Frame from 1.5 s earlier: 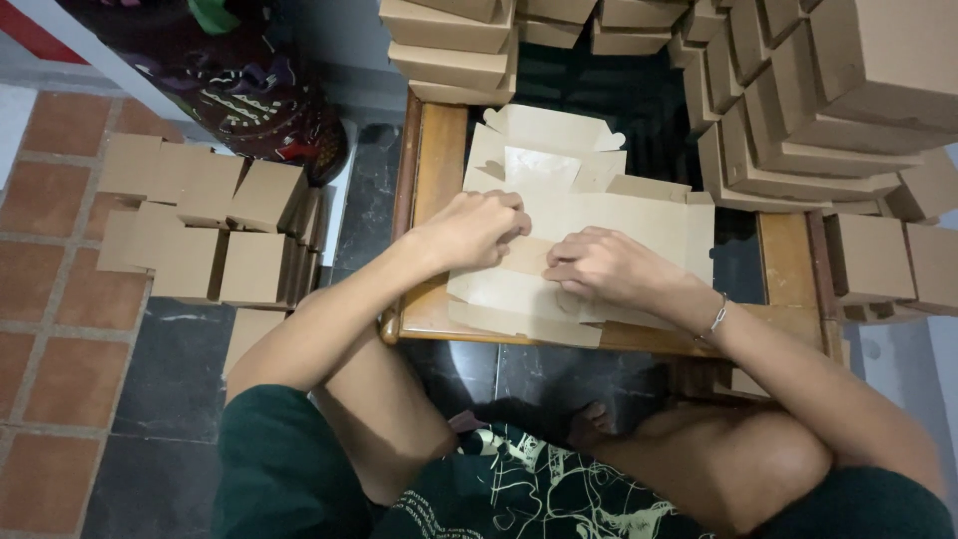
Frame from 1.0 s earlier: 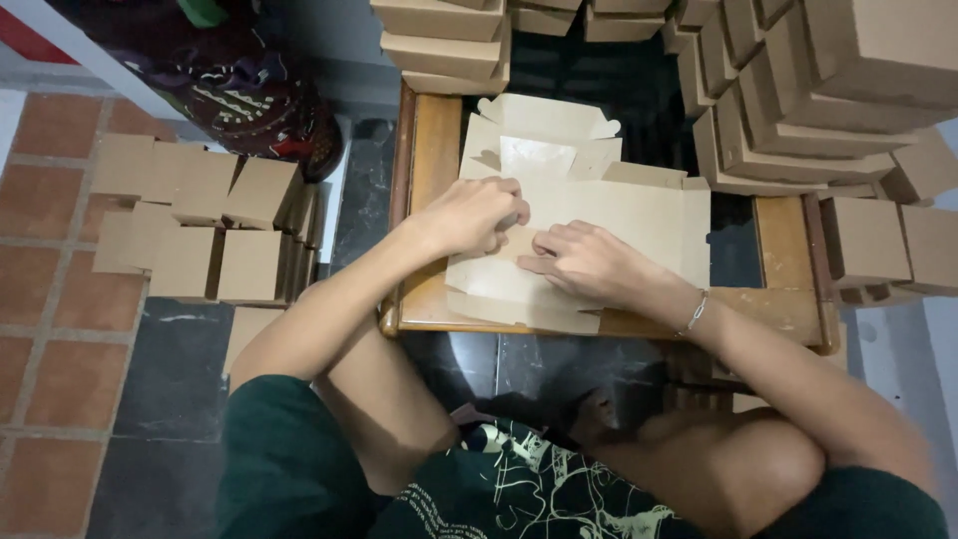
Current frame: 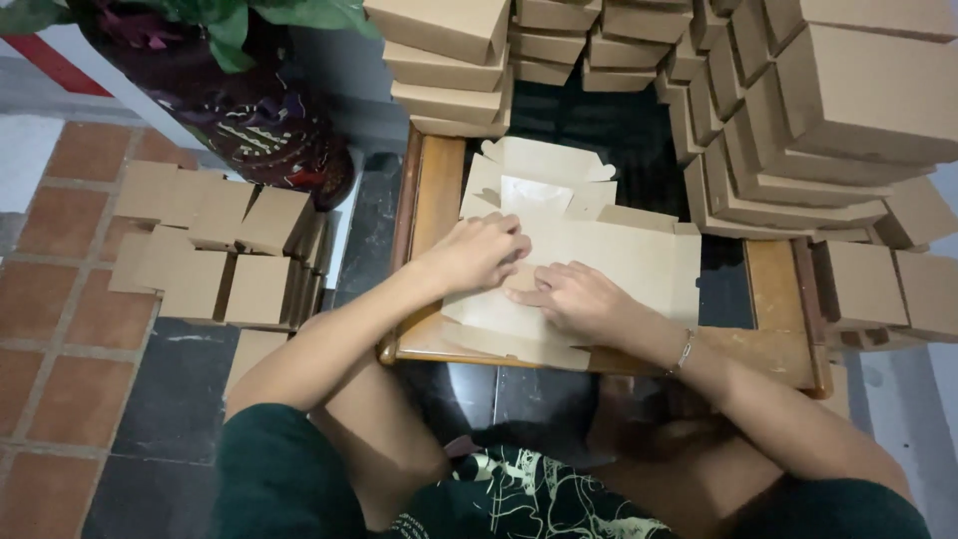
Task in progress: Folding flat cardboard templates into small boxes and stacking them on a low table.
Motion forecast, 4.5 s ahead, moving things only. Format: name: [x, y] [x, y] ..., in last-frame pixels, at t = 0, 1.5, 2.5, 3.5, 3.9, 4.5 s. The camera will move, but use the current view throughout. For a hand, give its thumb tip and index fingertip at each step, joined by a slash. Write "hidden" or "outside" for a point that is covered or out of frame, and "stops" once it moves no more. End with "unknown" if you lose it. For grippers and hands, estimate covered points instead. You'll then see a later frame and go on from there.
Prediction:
flat cardboard box template: [576, 259] [575, 255] [542, 230] stops
left hand: [511, 273]/[514, 261] [538, 301]/[548, 269] [524, 275]/[525, 263] [332, 316]/[335, 328] [336, 312]/[338, 323] [349, 336]/[348, 341]
right hand: [542, 306]/[516, 299] [572, 341]/[550, 301] [531, 310]/[530, 277] [540, 278]/[540, 280] [554, 293]/[548, 294] [543, 298]/[532, 281]

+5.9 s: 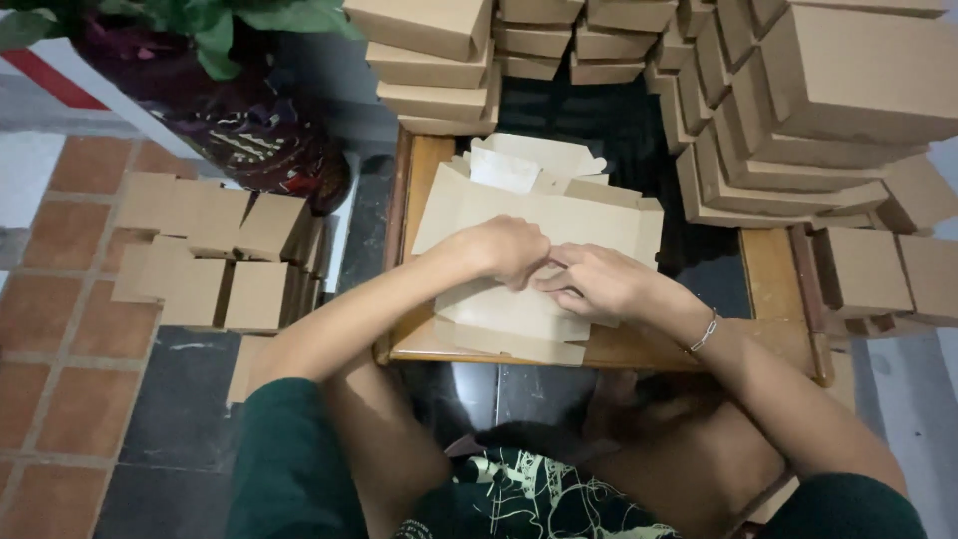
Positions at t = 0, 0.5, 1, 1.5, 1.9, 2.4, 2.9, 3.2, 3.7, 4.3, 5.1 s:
flat cardboard box template: [540, 228] [539, 226] [531, 226] [501, 213] stops
left hand: [515, 281]/[524, 272] [511, 283]/[514, 270] [511, 277]/[512, 272] [477, 258]/[481, 253] [527, 303]/[516, 275] [535, 278]/[519, 274] [525, 252]/[516, 260] stops
right hand: [556, 294]/[539, 285] [541, 301]/[524, 278] [556, 308]/[549, 290] [572, 307]/[568, 265] [572, 302]/[565, 263] [570, 279]/[568, 266] [583, 264]/[580, 262] [589, 261]/[594, 257] [592, 271]/[598, 270] [587, 275]/[590, 268] [568, 274]/[582, 266]

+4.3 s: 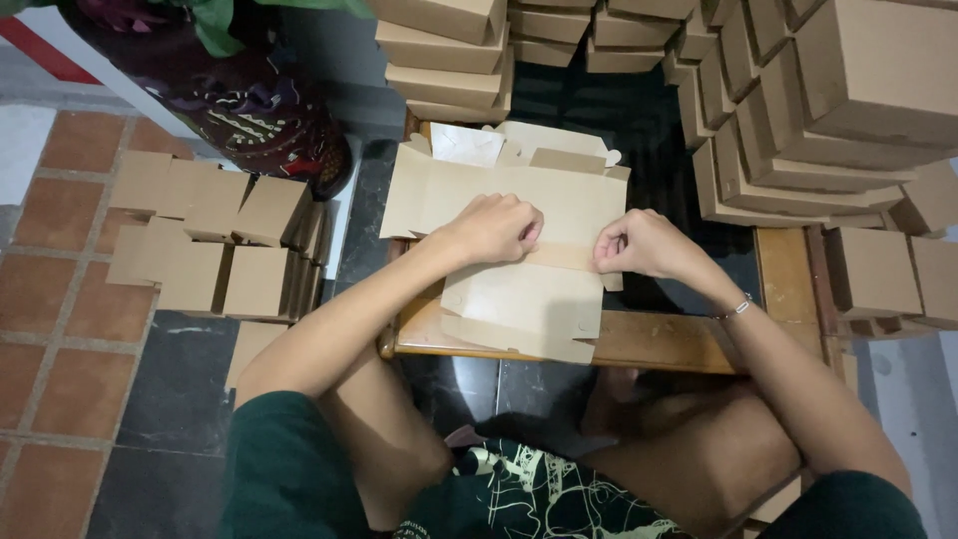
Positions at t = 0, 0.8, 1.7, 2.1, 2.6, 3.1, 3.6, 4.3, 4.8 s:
left hand: [531, 245]/[523, 247] [530, 244]/[522, 248] [536, 232]/[519, 245] [532, 235]/[520, 249] [534, 235]/[523, 246] [536, 245]/[521, 246] [539, 254]/[522, 245] [572, 258]/[544, 234] [591, 256]/[573, 225]
right hand: [597, 271]/[600, 264] [578, 269]/[592, 262] [536, 265]/[560, 258] [524, 261]/[558, 258] [522, 264]/[565, 254] [565, 268]/[607, 246] [583, 276]/[621, 246] [572, 274]/[600, 248] [583, 282]/[604, 255]

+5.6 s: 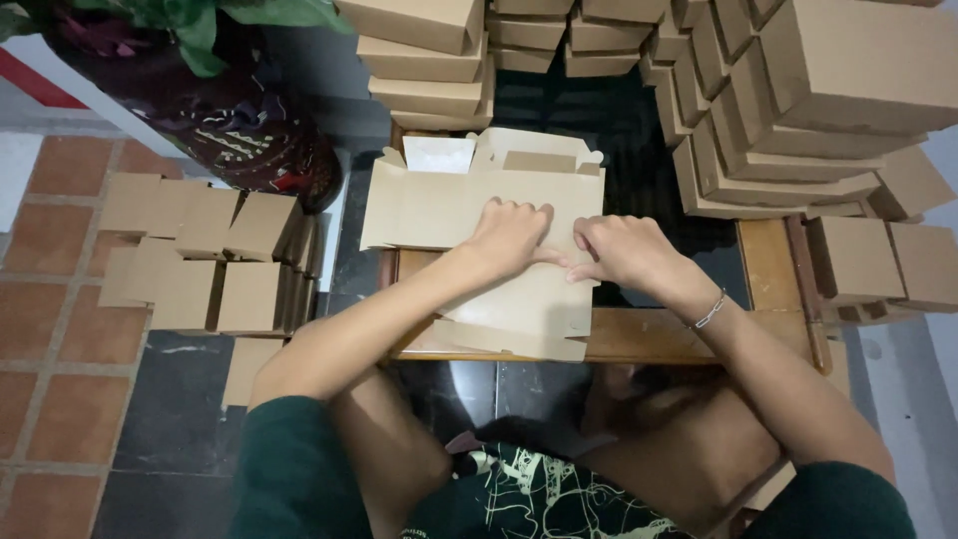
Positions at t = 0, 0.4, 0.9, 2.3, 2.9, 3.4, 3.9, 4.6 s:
left hand: [567, 260]/[539, 221] [529, 261]/[499, 219] [519, 261]/[491, 227] [546, 272]/[542, 264] [549, 267]/[556, 256] [556, 267]/[555, 256] [542, 266]/[553, 256] [540, 267]/[558, 257]
right hand: [573, 283]/[591, 254] [572, 286]/[588, 253] [590, 305]/[591, 258] [568, 256]/[575, 243] [586, 265]/[588, 254] [585, 267]/[586, 257] [582, 267]/[589, 255] [566, 267]/[586, 253]

